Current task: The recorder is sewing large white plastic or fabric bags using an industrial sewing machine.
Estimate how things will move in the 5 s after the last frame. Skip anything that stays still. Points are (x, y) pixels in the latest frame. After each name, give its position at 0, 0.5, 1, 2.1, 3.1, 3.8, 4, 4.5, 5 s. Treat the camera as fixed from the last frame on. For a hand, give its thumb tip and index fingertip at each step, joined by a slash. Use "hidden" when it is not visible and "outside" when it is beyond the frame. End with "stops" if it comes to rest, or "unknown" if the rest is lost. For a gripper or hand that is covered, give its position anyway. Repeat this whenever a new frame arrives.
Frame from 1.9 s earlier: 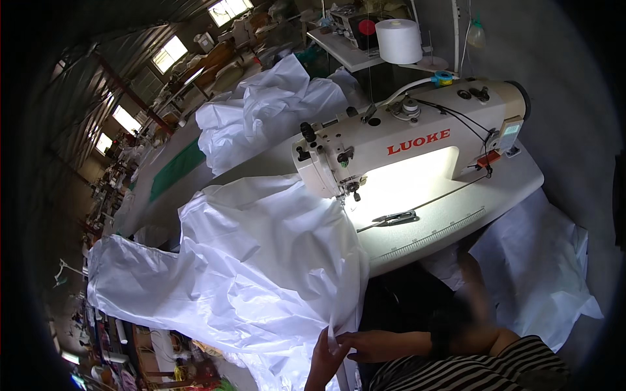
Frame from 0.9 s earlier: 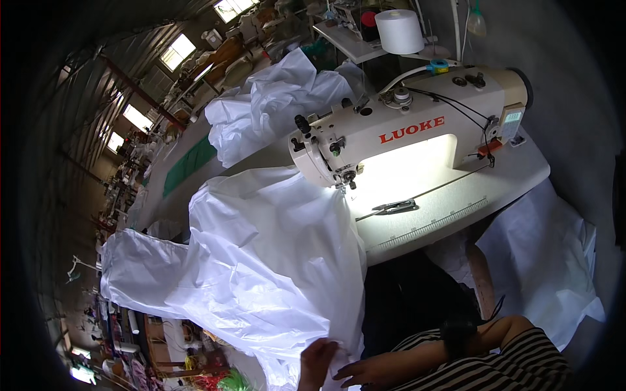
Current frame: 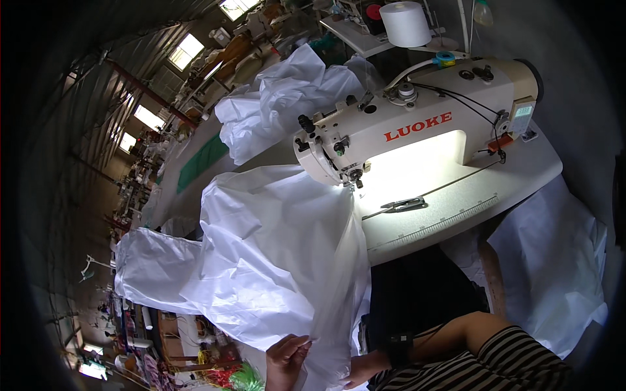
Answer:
large white bag with clear liner: (274, 259) (272, 266) (271, 272) (266, 259) (271, 258) (272, 264) stops
left hand: (304, 343)/(308, 338) (310, 350)/(314, 342) (382, 352)/(381, 349) (376, 299)/(375, 294) (274, 235)/(266, 220) (311, 318)/(305, 307) (376, 344)/(376, 335) (276, 349)/(273, 348) (337, 313)/(328, 304)
right hand: (349, 374)/(341, 367) (376, 303)/(373, 294) (402, 379)/(400, 373) (373, 259)/(370, 237) (373, 252)/(368, 230) (420, 318)/(418, 307) (411, 312)/(410, 298) (412, 323)/(410, 318) (415, 321)/(412, 313)

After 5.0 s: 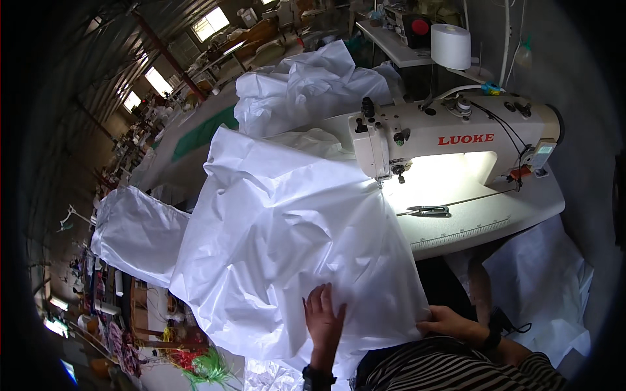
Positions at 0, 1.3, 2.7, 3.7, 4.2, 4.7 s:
large white bag with clear liner: (282, 249) (278, 246) (287, 251) (282, 241) (284, 233) (280, 233)
left hand: (344, 308)/(337, 297) (351, 334)/(349, 327) (404, 343)/(405, 334) (349, 310)/(335, 303) (245, 307)/(228, 290) (231, 299)/(222, 291)
right hand: (419, 326)/(415, 318) (378, 348)/(378, 346) (397, 261)/(395, 235) (412, 294)/(409, 265) (377, 256)/(376, 254) (393, 254)/(388, 232)

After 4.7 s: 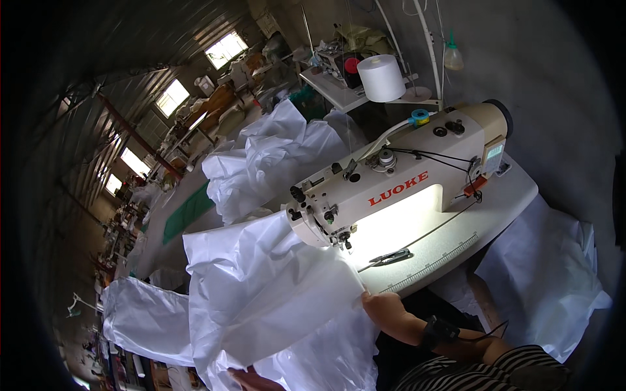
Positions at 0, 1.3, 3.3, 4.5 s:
left hand: (236, 368)/(229, 362) (301, 283)/(295, 266) outside (300, 388)/(290, 380)
right hand: (373, 300)/(363, 283) (355, 278)/(347, 260) (385, 350)/(385, 343) (359, 353)/(356, 343)

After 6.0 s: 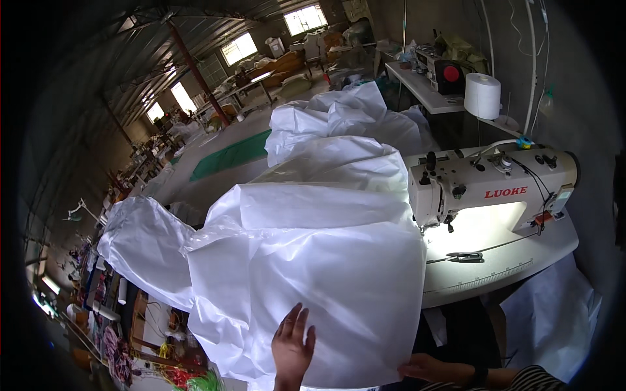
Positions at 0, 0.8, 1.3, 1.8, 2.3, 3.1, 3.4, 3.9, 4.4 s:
large white bag with clear liner: (308, 264) (294, 264) (303, 266) (318, 272) (305, 281) (312, 277) (326, 274) (307, 263) (295, 245)
left hand: (314, 328)/(306, 312) (265, 251)/(268, 243) (269, 291)/(278, 281) outside/(169, 379) outside (122, 377)/(123, 375) (271, 346)/(269, 328) (371, 296)/(384, 276) (231, 220)/(232, 202)
right hand: (403, 369)/(397, 371) (433, 365)/(432, 363) (431, 363)/(428, 363) (428, 367)/(427, 370) (433, 359)/(421, 364) (421, 374)/(415, 379) (427, 349)/(424, 343) (420, 337)/(419, 332) (420, 336)/(417, 337)

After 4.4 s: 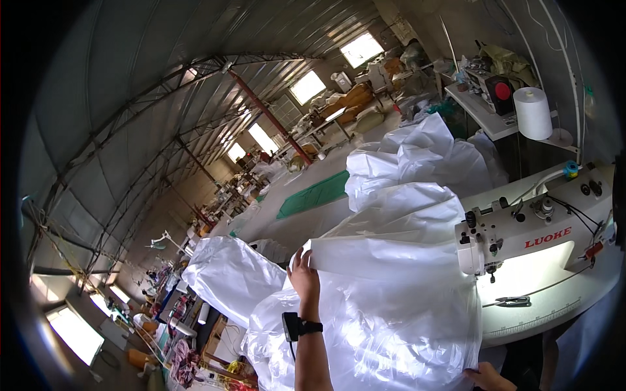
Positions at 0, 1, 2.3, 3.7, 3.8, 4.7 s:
large white bag with clear liner: (362, 288) (386, 309) (386, 334) (387, 324) (387, 323) (393, 316)
left hand: (310, 267)/(310, 252) outside (471, 322)/(475, 304) (472, 307)/(474, 292) (472, 306)/(474, 291) (459, 320)/(469, 310)
right hand: (466, 373)/(464, 373) (459, 371)/(460, 373) (490, 373)/(490, 366) (483, 316)/(484, 311) (480, 318)/(480, 309) (476, 311)/(478, 298)

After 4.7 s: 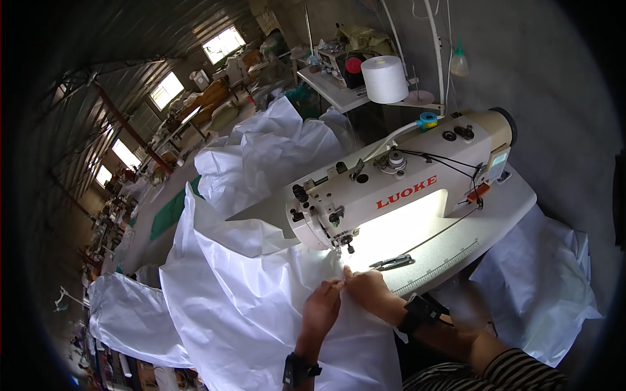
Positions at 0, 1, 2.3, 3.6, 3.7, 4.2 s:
large white bag with clear liner: (264, 313) (263, 326) (266, 326) (261, 323) (260, 323) (254, 311)
left hand: (336, 297)/(342, 285) (350, 386)/(347, 384) outside/(339, 390) (376, 390)/(374, 386) (374, 389)/(373, 387) (374, 368)/(374, 367)
right hand: (352, 283)/(349, 270) (396, 358)/(398, 352) outside outside/(378, 384) (386, 373)/(376, 356) (365, 316)/(360, 295)

